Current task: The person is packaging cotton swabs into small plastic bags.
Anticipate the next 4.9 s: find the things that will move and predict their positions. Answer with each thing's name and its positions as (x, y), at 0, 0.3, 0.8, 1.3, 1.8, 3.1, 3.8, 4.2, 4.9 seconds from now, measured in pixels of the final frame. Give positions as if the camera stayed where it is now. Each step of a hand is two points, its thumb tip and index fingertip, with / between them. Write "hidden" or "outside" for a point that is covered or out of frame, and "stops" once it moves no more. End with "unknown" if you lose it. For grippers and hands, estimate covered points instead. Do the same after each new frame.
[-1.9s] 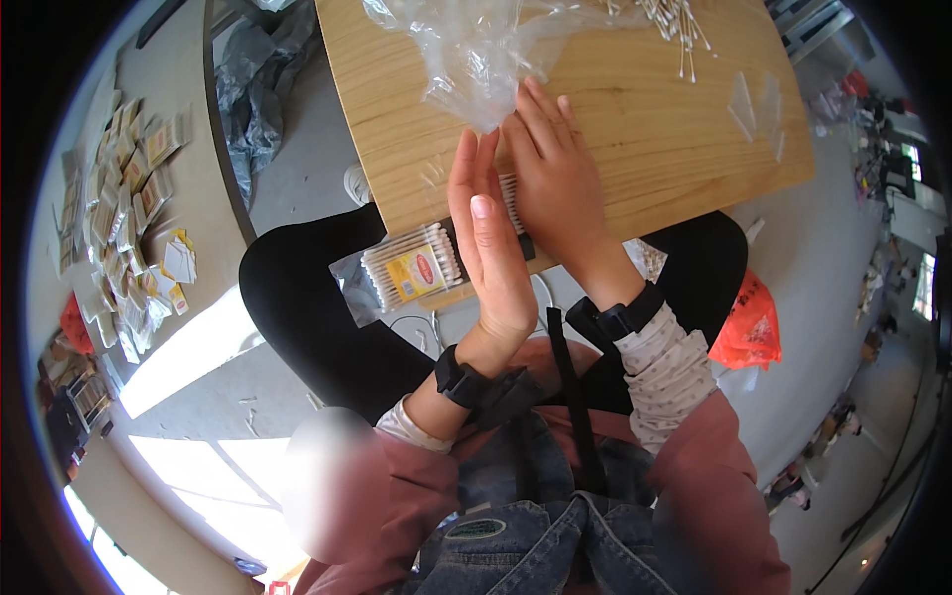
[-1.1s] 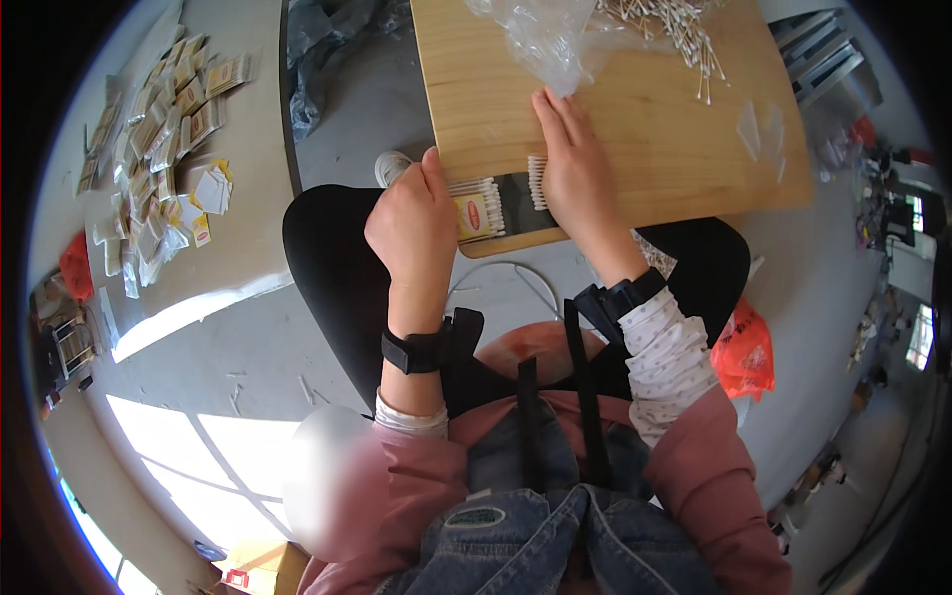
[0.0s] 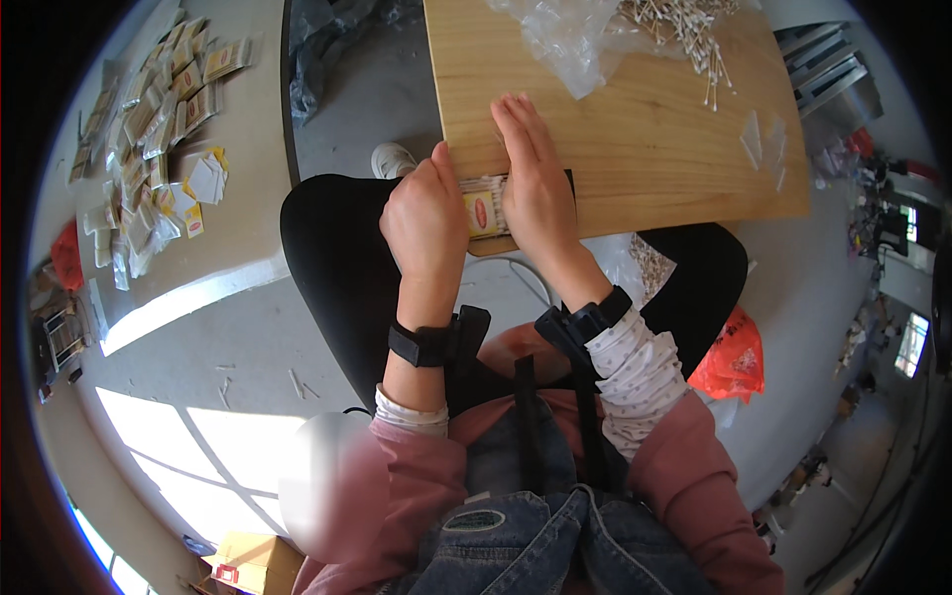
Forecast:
bunch of cotton swabs: hidden hidden hidden (693, 60) (678, 96) (654, 120) (655, 120) (658, 130) (657, 143)
few cotton swabs: hidden hidden hidden hidden hidden (690, 137) (701, 125) (672, 69) (658, 113)
left hand: (444, 147)/(441, 188) (451, 151)/(443, 187) (434, 165)/(425, 152) (669, 198)/(686, 179) (632, 166)/(643, 132) (630, 126)/(644, 101) (630, 125)/(643, 110) (628, 135)/(655, 98) (631, 150)/(646, 126)
right hand: (503, 151)/(499, 104) (448, 154)/(460, 111) (600, 142)/(617, 110) (688, 65)/(700, 62) (685, 112)/(692, 110) (676, 157)/(724, 125) (708, 138)/(715, 138) (657, 83)/(671, 81) (675, 128)/(680, 124)

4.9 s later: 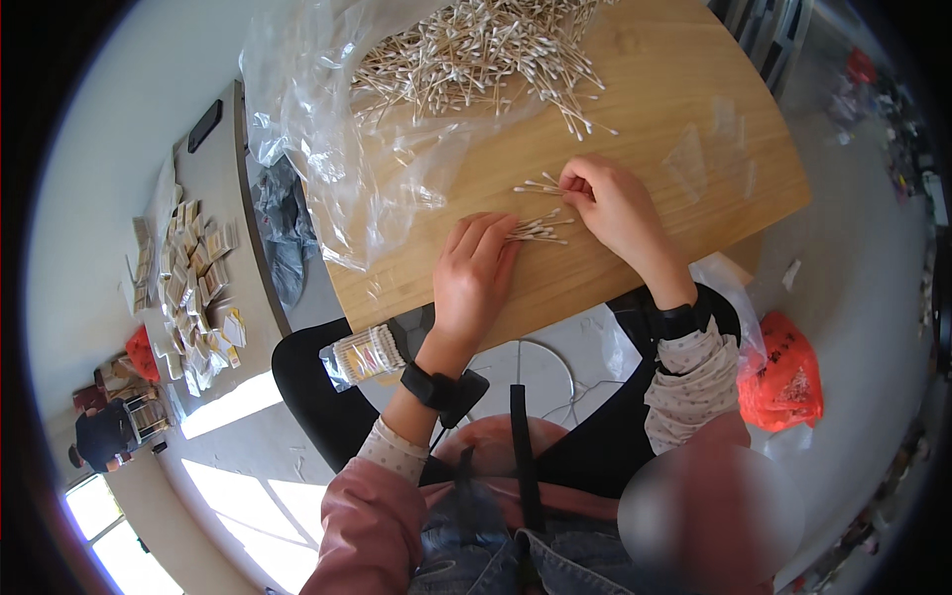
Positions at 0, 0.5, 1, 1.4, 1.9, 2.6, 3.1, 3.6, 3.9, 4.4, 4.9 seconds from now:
bunch of cotton swabs: (534, 229) (539, 226) (536, 221) (516, 227) (517, 218) (536, 225) (536, 250) (517, 255) stops
single cotton swab: hidden hidden hidden hidden hidden hidden hidden (545, 268) (555, 262) (560, 293) (530, 300)
left hand: (514, 246)/(514, 218) (560, 242)/(514, 181) (574, 256)/(507, 188) (489, 250)/(448, 202) (519, 265)/(489, 207) (561, 276)/(514, 214) (557, 301)/(516, 239) (506, 294)/(496, 282) (503, 291)/(491, 277) (500, 293)/(495, 283) (496, 298)/(492, 292)
right hand: (570, 192)/(573, 186) (574, 214)/(571, 201) (587, 201)/(586, 182) (553, 244)/(561, 181) (550, 240)/(551, 228) (592, 254)/(597, 256) (758, 335)/(762, 332) (574, 267)/(579, 257) (585, 258)/(591, 253) (591, 286)/(599, 283) (564, 290)/(570, 286)

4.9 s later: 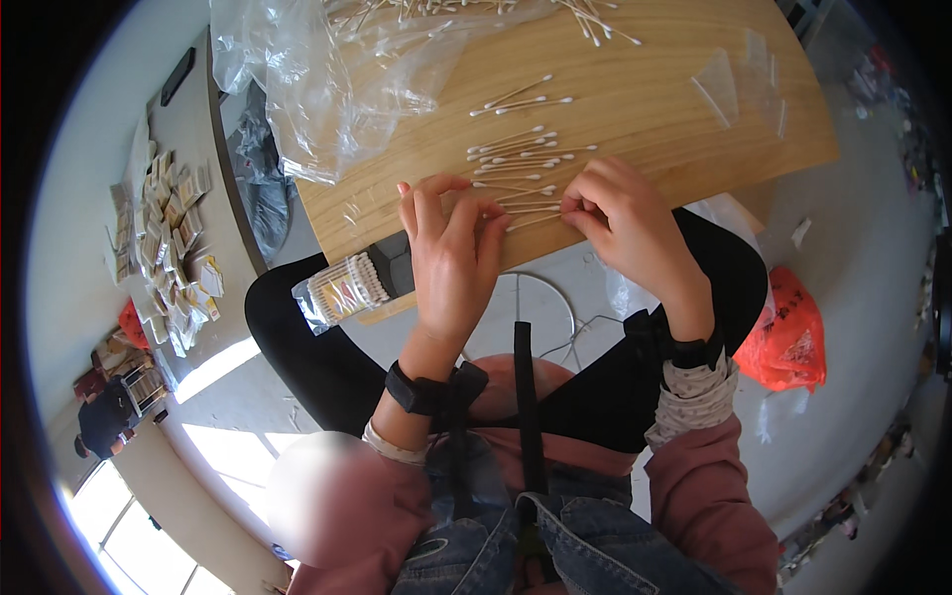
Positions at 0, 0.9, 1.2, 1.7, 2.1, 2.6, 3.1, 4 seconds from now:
left hand: (495, 219)/(490, 211) (540, 241)/(501, 180) (564, 262)/(504, 179) (561, 259)/(493, 174) (485, 227)/(425, 162) (461, 158)/(430, 117) (448, 141)/(442, 99) (575, 239)/(504, 145)
right hand: (575, 211)/(583, 206) (558, 191)/(568, 182) (557, 193)/(570, 187) (577, 182)/(592, 177) (574, 212)/(583, 209) (594, 123)/(590, 94) (587, 109)/(554, 98) (624, 139)/(615, 128)

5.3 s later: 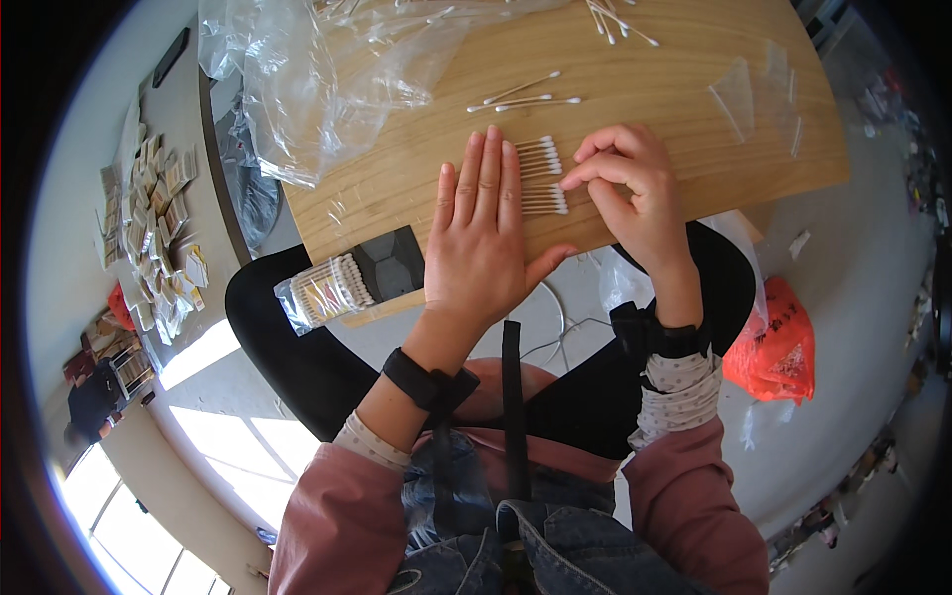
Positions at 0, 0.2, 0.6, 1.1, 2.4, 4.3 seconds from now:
bunch of cotton swabs: (533, 177) (533, 179) (535, 182) hidden (496, 207) (434, 228)
right hand: (599, 172)/(575, 174) (595, 170)/(576, 173) (597, 168)/(573, 165) (593, 159)/(570, 153) (488, 147)/(466, 86) (417, 181)/(398, 141)

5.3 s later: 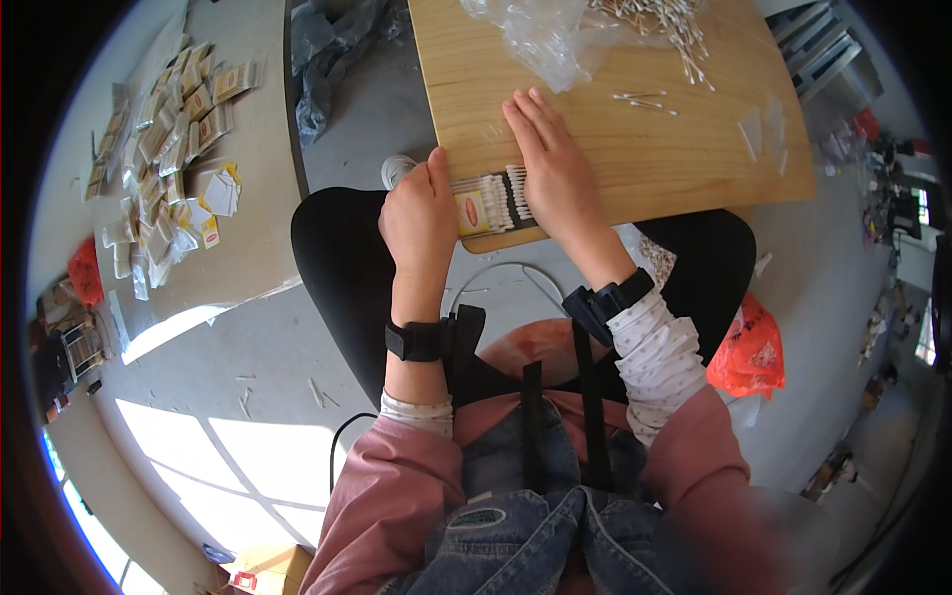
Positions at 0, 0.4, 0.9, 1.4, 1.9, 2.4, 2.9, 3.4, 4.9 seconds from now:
small plastic swab bag with yellow label: (467, 211) (468, 213) (471, 211) (464, 211) (464, 210) (462, 211) (463, 210) (449, 200) (601, 158)
bunch of cotton swabs: (519, 195) (501, 203) (493, 203) hidden hidden hidden hidden hidden hidden
left hand: (439, 150)/(438, 186) (437, 153)/(441, 188) (439, 152)/(440, 190) (451, 176)/(429, 165) (469, 237)/(469, 176) (471, 238)/(468, 178) (473, 237)/(471, 177) (474, 217)/(462, 170) (599, 157)/(599, 144)
right hand: (527, 144)/(514, 103) (507, 156)/(491, 114) (497, 159)/(478, 114) (547, 136)/(515, 103) unknown

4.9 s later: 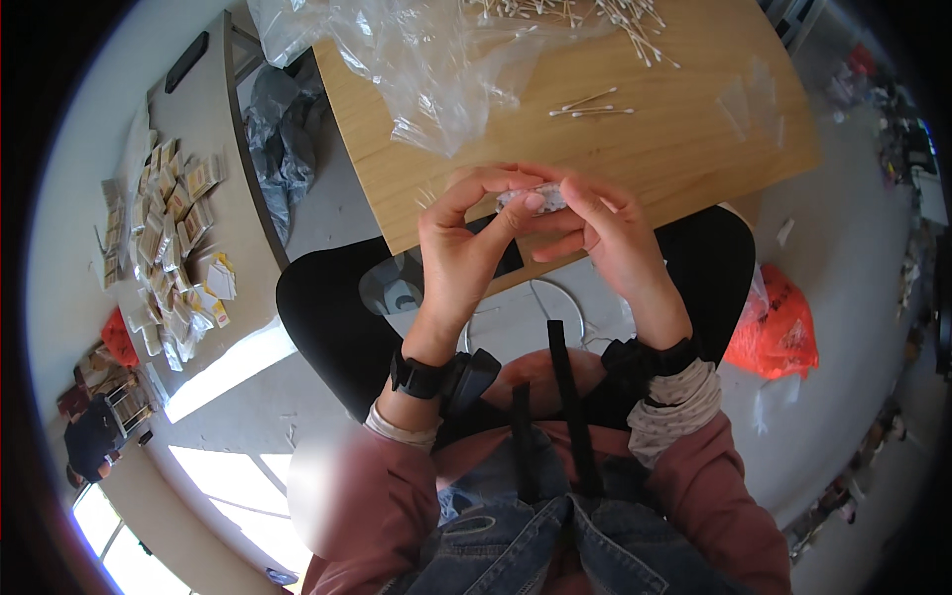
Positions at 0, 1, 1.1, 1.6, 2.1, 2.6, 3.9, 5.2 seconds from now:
small plastic swab bag with yellow label: (535, 201) (532, 208) (533, 210) (534, 213) (528, 213) (542, 213) (526, 219) (560, 223)
left hand: (533, 200)/(530, 185) (529, 208)/(534, 188) (528, 209)/(532, 188) (528, 215)/(531, 187) (515, 210)/(527, 184) (519, 214)/(529, 188) (540, 227)/(544, 200) (541, 226)/(539, 212)
right hand: (571, 176)/(523, 173) (549, 185)/(513, 175) (548, 187)/(511, 177) (547, 185)/(513, 184) (543, 188)/(509, 188) (581, 163)/(514, 190) (561, 212)/(555, 195) (596, 198)/(563, 187)

